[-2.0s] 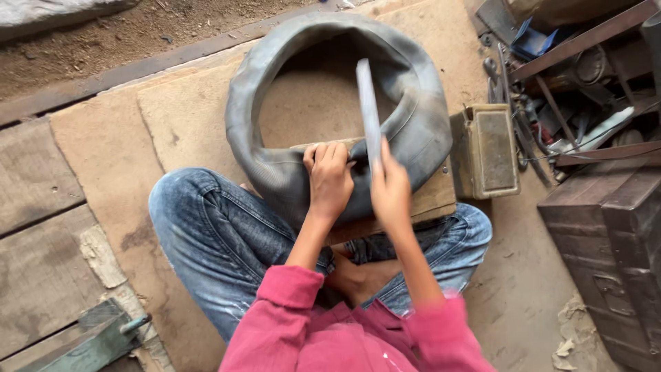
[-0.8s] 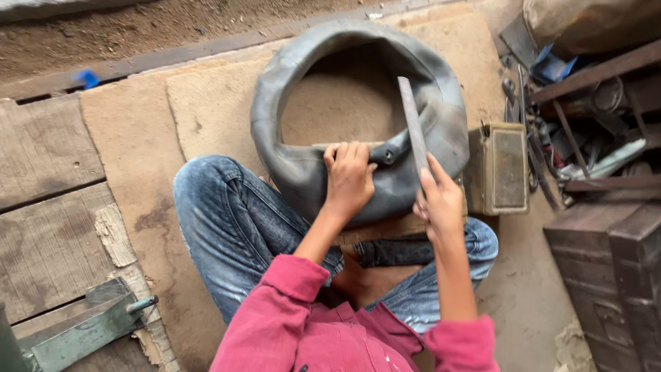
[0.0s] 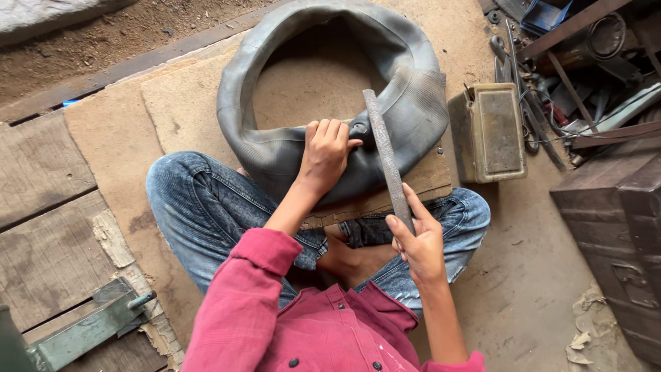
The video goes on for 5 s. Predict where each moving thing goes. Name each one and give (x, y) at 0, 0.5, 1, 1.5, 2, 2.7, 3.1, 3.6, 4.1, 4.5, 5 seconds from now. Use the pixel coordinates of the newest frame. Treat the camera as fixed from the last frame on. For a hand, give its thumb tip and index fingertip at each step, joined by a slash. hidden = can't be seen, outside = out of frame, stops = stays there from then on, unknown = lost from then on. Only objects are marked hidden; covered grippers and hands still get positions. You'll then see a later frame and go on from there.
long metal rasp file: (388, 162) (377, 171) (345, 104) (365, 134) (392, 184) (371, 170) (366, 157) (364, 126) (362, 95) (354, 104) (382, 141)
left hand: (360, 141)/(347, 135) (339, 138)/(341, 130) (341, 146)/(344, 140) (335, 149)/(340, 135) (343, 144)/(342, 136) (343, 142)/(341, 137) (343, 144)/(341, 140) (347, 142)/(345, 137) (348, 141)/(349, 133) (345, 152)/(350, 142) (346, 147)/(348, 140)
right hand: (388, 219)/(402, 186) (385, 235)/(396, 203) (361, 159)/(363, 132) (386, 198)/(393, 170) (402, 224)/(407, 196) (393, 228)/(396, 199) (394, 217)/(396, 186) (380, 192)/(387, 164) (377, 153)/(382, 131) (372, 155)/(376, 131) (392, 212)/(406, 184)

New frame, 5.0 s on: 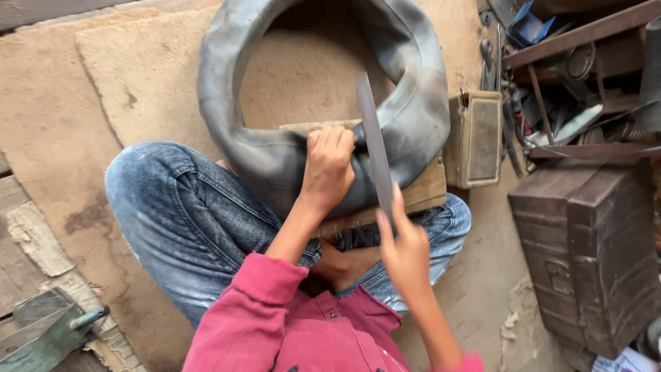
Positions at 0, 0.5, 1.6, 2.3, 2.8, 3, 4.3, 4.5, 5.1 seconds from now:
long metal rasp file: (376, 148) (376, 188) (363, 154) (366, 193) (365, 122) (362, 171) (359, 129) (350, 78) (360, 75)
right hand: (383, 221)/(396, 194) (383, 241)/(396, 215) (372, 220)/(383, 191) (374, 240)/(383, 212) (373, 198)/(383, 172) (373, 235)/(383, 207) (369, 199)/(380, 176) (357, 120)/(365, 105) (362, 133)/(373, 115)

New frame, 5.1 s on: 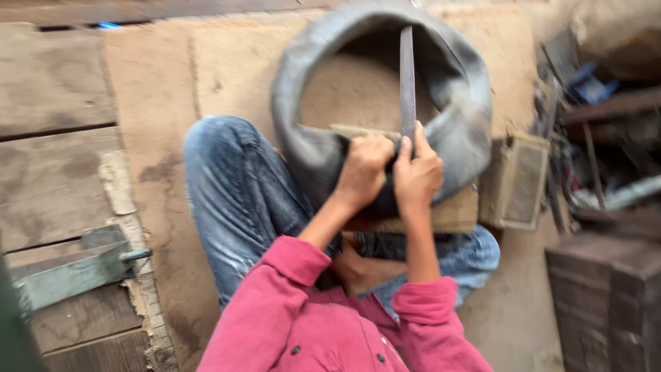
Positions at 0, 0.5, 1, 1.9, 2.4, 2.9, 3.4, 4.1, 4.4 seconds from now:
long metal rasp file: (408, 88) (400, 105) (395, 135) (407, 141) (399, 119) (399, 110) (405, 136) (407, 112) (408, 195)
left hand: (384, 158)/(391, 153) (385, 158)/(384, 156) (383, 161)/(375, 156) stops
right hand: (402, 141)/(414, 126) (396, 161)/(411, 134) (392, 201)/(406, 175) (400, 201)/(413, 190) (397, 175)/(411, 159) (395, 163)/(409, 147) (399, 187)/(415, 170) (406, 168)/(415, 155) (407, 243)/(419, 229)

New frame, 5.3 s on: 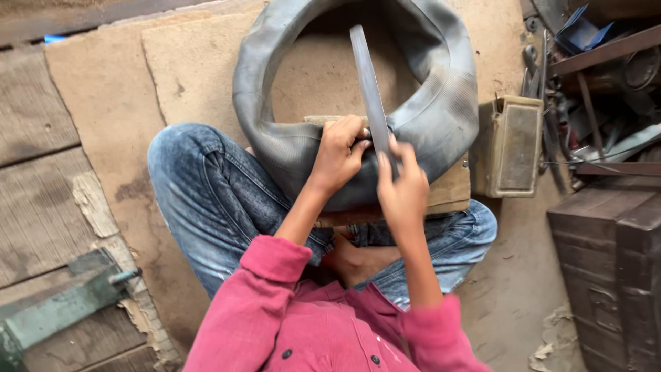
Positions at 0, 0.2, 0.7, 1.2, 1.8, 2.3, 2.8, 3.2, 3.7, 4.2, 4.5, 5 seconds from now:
long metal rasp file: (374, 103) (377, 117) (391, 78) (378, 99) (378, 89) (374, 106) (385, 138) (399, 152) (405, 101) (370, 83) (389, 167) (387, 147)
left hand: (367, 143)/(359, 137) (366, 141)/(356, 134) (368, 146)/(357, 141) (368, 146)/(359, 141) (368, 145)/(361, 141) (368, 145)/(361, 139) (370, 149)/(365, 147) (370, 147)/(361, 143) (373, 148)/(365, 142) (372, 149)/(369, 143) (367, 143)/(365, 144) (362, 141)/(353, 119)
right hand: (382, 154)/(392, 138) (385, 176)/(394, 162) (391, 140)/(403, 123) (380, 151)/(390, 137) (386, 142)/(396, 131) (383, 161)/(393, 150) (392, 195)/(404, 185) (406, 214)/(416, 201) (408, 168)/(420, 153) (386, 130)/(395, 118) (397, 214)/(405, 201) (398, 205)/(406, 192)

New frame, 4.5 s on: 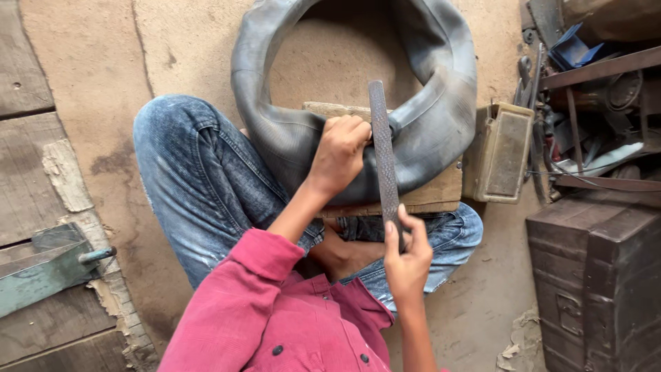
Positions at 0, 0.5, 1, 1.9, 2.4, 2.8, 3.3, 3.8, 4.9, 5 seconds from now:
long metal rasp file: (385, 165) (385, 145) (380, 139) (365, 75) (377, 126) (393, 141) (376, 83) (383, 142) (386, 162) (389, 178)
left hand: (366, 139)/(365, 141) (361, 137)/(355, 113) (354, 138)/(360, 133) (360, 141)/(363, 138) (354, 140)/(364, 136) (356, 139)/(358, 137) (359, 140)/(361, 141) (364, 144)/(365, 144) (366, 140)/(360, 136) (365, 137)/(361, 137)
right hand: (389, 214)/(398, 201) (391, 205)/(400, 192) (393, 199)/(399, 188) (380, 123)/(385, 111) (386, 188)/(395, 177) (400, 204)/(407, 193) (388, 126)/(392, 118) (387, 207)/(397, 194) (381, 224)/(398, 208) (388, 238)/(402, 223)

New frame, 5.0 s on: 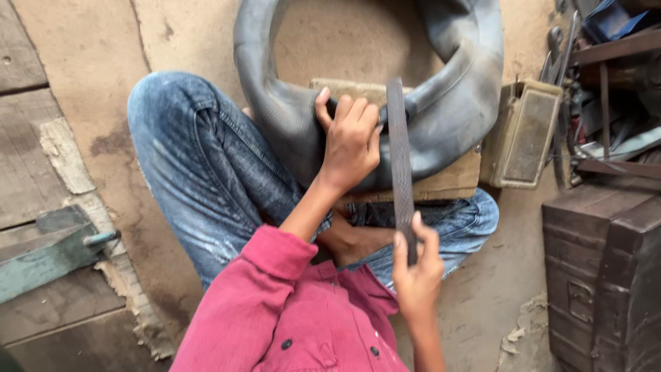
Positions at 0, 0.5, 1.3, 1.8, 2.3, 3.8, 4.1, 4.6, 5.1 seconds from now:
long metal rasp file: (402, 170) (401, 133) (403, 186) (399, 130) (409, 60) (401, 150) (393, 50) (399, 122) (401, 174)
right hand: (398, 234)/(413, 219) (398, 197)/(412, 186) (403, 241)/(417, 224) (389, 194)/(405, 177) (397, 139)/(413, 120) (407, 206)/(420, 187) (398, 116)/(412, 100) (400, 187)/(414, 172) (405, 229)/(418, 209)

